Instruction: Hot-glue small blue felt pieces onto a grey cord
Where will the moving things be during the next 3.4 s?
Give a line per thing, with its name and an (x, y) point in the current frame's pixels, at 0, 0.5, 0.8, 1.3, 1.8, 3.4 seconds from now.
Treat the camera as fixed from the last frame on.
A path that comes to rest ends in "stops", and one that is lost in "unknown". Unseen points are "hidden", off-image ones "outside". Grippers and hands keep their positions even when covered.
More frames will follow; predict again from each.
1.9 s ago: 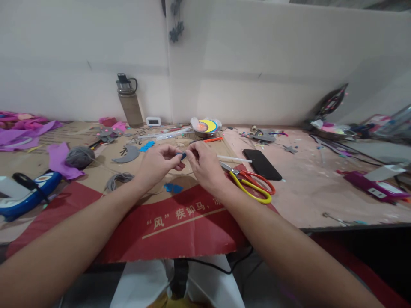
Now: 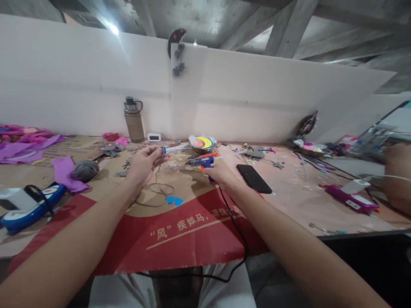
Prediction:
blue hot glue gun: (207, 161) (199, 151) (196, 155) (196, 156) stops

